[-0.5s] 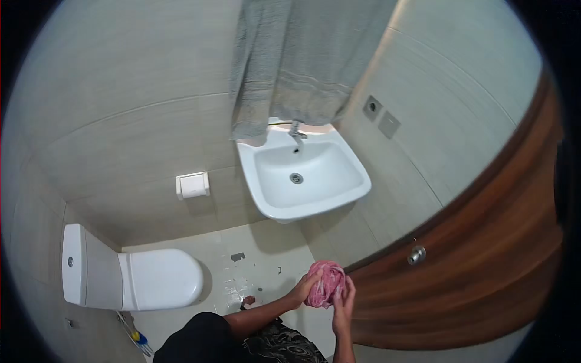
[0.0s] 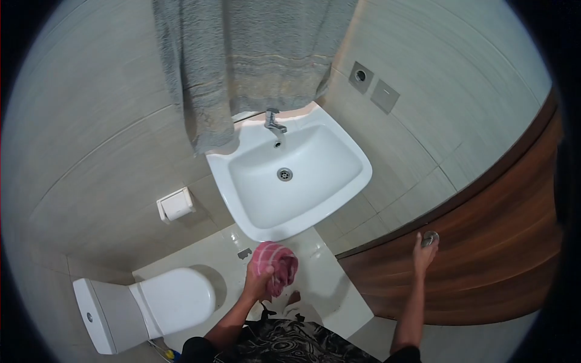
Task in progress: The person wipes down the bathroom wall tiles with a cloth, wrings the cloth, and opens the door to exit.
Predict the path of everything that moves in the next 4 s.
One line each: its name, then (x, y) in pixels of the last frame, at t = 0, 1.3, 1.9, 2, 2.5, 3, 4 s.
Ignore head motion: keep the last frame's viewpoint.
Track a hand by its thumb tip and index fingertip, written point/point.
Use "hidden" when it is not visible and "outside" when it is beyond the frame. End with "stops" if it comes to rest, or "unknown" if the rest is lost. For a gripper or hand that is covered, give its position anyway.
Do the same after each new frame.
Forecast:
pink striped cloth: (275, 268) (275, 237) (278, 234) (278, 233) (313, 226) (397, 239) (450, 229)
brown wooden door with round knob: (472, 254) (448, 290) (455, 338) stops
left hand: (275, 269)/(275, 250) (277, 239)/(271, 225) (279, 236)/(277, 224) (278, 234)/(275, 224) (310, 223)/(310, 219) (403, 238)/(391, 230) (451, 221)/(447, 227)
right hand: (419, 236)/(436, 235) (409, 290)/(410, 294) (341, 313)/(350, 317) (341, 313)/(347, 321) (346, 299)/(335, 304) (377, 289)/(374, 293) (414, 295)/(411, 298)

